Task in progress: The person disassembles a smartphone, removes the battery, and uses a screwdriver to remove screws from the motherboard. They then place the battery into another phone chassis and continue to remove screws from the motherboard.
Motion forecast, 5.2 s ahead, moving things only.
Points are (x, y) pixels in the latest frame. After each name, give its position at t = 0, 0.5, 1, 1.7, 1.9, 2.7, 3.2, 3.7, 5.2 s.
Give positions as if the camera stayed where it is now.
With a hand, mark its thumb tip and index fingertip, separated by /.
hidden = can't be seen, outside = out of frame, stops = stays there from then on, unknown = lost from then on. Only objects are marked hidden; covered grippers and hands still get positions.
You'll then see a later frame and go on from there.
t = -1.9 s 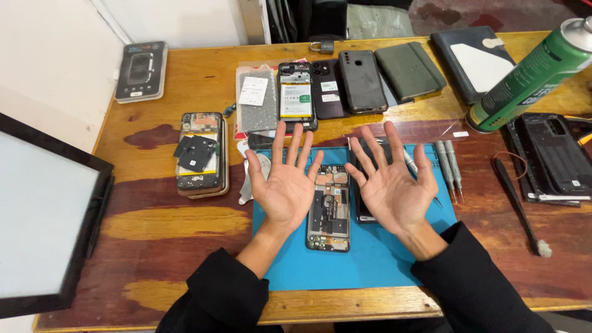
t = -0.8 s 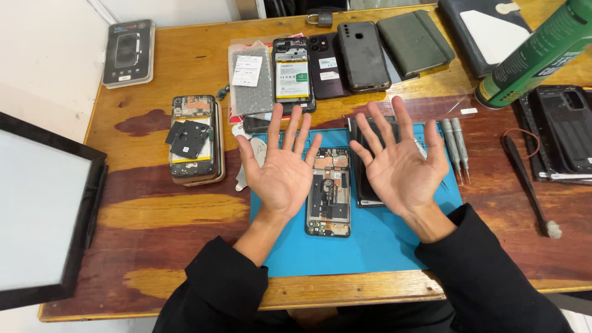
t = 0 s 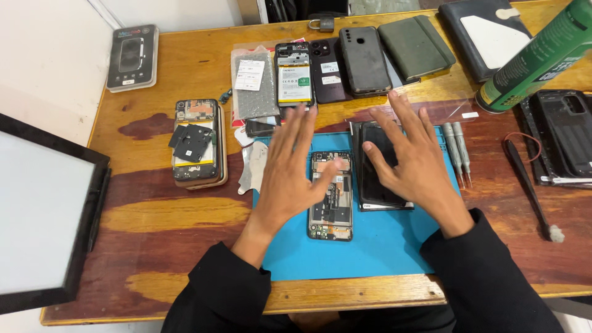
black smartphone with stickers on its back: (380, 165) (380, 165) (380, 165) (380, 165) (380, 165) (380, 165) (380, 165) (380, 165) (357, 149)
small black camera cover piece: (330, 195) (330, 195) (330, 195) (330, 195) (333, 193) (308, 138) (304, 143) (299, 147) (299, 147)
black SIM card tray: (346, 183) (346, 183) hidden hidden hidden (363, 140) (337, 139) stops
left hand: (341, 162)/(312, 109) (325, 174)/(312, 155) (322, 177)/(317, 165) (321, 190)/(324, 180) (320, 191)/(324, 182) (310, 147)/(311, 141) (304, 150)/(300, 139) (324, 170)/(313, 157) (324, 150)/(352, 154)
right hand: (367, 146)/(374, 110) (351, 182)/(355, 170) (335, 219)/(333, 183) (329, 228)/(332, 180) (331, 228)/(336, 186) (365, 145)/(367, 132) (348, 137)/(357, 105) (356, 171)/(404, 109) (400, 123)/(386, 116)

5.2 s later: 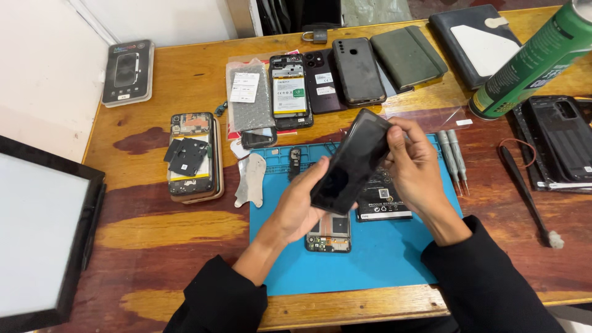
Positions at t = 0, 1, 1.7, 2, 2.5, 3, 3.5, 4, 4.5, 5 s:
black smartphone with stickers on its back: (352, 162) (327, 167) (319, 162) (321, 164) (299, 149) (299, 152) (288, 149) (301, 149) (307, 156) (310, 160)
black cleaning toothbrush: (528, 196) (528, 196) (515, 192) (515, 183) (419, 142) (387, 137) (351, 193) (352, 197) (355, 188) (390, 129)
silver precision screwdriver: hidden (421, 162) (402, 155) stops
left hand: (321, 160)/(349, 164) (346, 180)/(333, 166) (311, 159)/(329, 151) (312, 163)/(328, 153) (298, 149)/(312, 142) (268, 132)/(313, 138) (257, 127)/(302, 137) (270, 131)/(318, 140) (279, 137)/(321, 142) (283, 138)/(328, 145)
right hand: (395, 131)/(381, 125) (413, 154)/(422, 138) (504, 177)/(519, 171) (493, 168)/(513, 162) (409, 152)/(415, 144) (394, 144)/(390, 133) (356, 198)/(352, 190) (361, 201)/(358, 189) (370, 193)/(365, 183) (402, 136)/(401, 132)

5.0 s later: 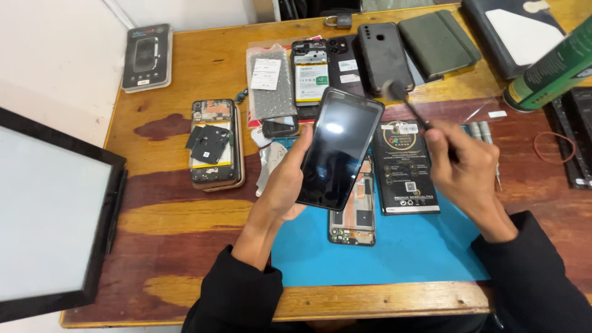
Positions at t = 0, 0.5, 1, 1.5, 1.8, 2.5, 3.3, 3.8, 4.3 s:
black smartphone with stickers on its back: (339, 150) (329, 141) (342, 152) (354, 161) (330, 146) (363, 171) (346, 161) (338, 144) (338, 144)
black cleaning toothbrush: (421, 119) (375, 194) (388, 160) (410, 129) (363, 198) (404, 131) (391, 156) (387, 164) (385, 161)
left hand: (306, 127)/(351, 136) (296, 122)/(337, 130) (315, 128)/(357, 141) (323, 133)/(372, 148) (292, 123)/(346, 130) (324, 142)/(377, 149) (308, 134)/(362, 151) (352, 182)/(342, 124) (344, 189)/(340, 112)
right hand: (429, 128)/(428, 123) (384, 197)/(383, 187) (396, 166)/(392, 162) (419, 137)/(418, 131) (372, 204)/(368, 193) (411, 138)/(411, 131) (390, 160)/(391, 156) (386, 167)/(386, 160) (390, 164)/(388, 158)

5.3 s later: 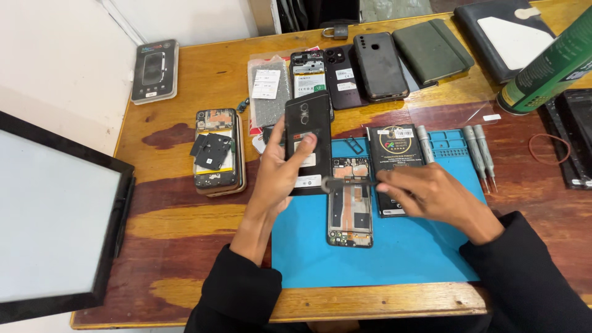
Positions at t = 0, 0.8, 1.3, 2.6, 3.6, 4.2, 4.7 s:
black smartphone with stickers on its back: (308, 143) (343, 163) (337, 168) (339, 174) (316, 155) (312, 153) (318, 158)
black cleaning toothbrush: (373, 182) (409, 131) (377, 177) (388, 149) (379, 171) (378, 187) (370, 186)
left hand: (311, 139)/(298, 111) (333, 158)/(328, 118) (313, 141)/(347, 126) (356, 204)/(362, 163) (306, 131)/(337, 137) (295, 135)/(317, 142) (300, 145)/(319, 151)
right hand: (381, 189)/(381, 180) (416, 141)/(418, 133) (380, 183)/(383, 177) (394, 158)/(395, 150) (386, 178)/(387, 176) (382, 193)/(385, 184) (381, 191)/(382, 178)

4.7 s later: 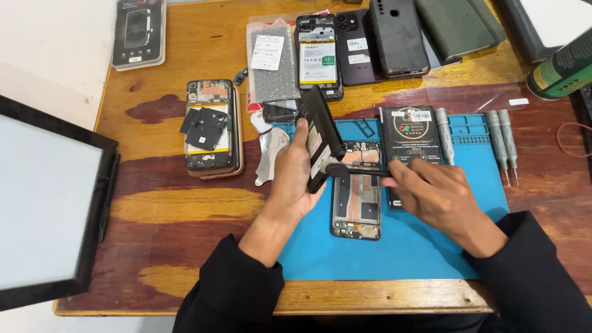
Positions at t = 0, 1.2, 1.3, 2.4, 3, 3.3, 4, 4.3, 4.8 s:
black cleaning toothbrush: (377, 172) (375, 171) (375, 171) (390, 152) (366, 185) (366, 189) (384, 165) (390, 155) (377, 172)
right hand: (388, 178)/(391, 164) (388, 177)/(392, 166) (389, 179)/(392, 167) (398, 162)/(402, 149) (384, 187)/(384, 177) (383, 194)/(385, 178) (396, 171)/(402, 161) (401, 163)/(409, 155) (392, 181)/(395, 172)

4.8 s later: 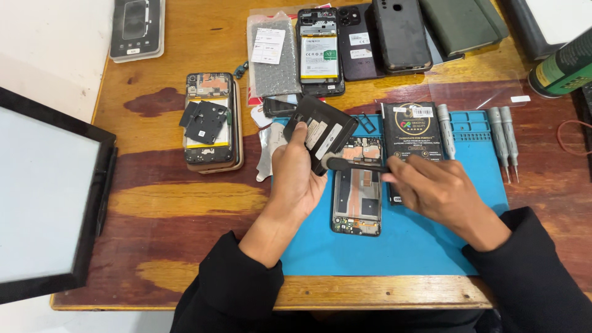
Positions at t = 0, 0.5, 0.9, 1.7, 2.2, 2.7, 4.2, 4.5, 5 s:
black smartphone with stickers on its back: (322, 132) (322, 133) (310, 117) (311, 112) (301, 109) (295, 108) (374, 119) (381, 123) (383, 127)
black cleaning toothbrush: (377, 168) (393, 147) (398, 142) (388, 153) (490, 114) (475, 129) stops
left hand: (303, 124)/(318, 121) (303, 124)/(319, 122) (315, 117)/(300, 100) (293, 108)/(335, 98) (317, 108)/(312, 106) (297, 104)/(301, 91) (368, 156)/(358, 102) (389, 181)/(374, 113) (398, 187)/(378, 116)
right hand: (392, 177)/(395, 168) (401, 158)/(405, 148) (405, 152)/(411, 143) (392, 164)/(394, 151) (481, 124)/(494, 111) (403, 148)/(408, 138) (388, 162)/(387, 115) (389, 173)/(390, 111) (392, 182)/(388, 118)

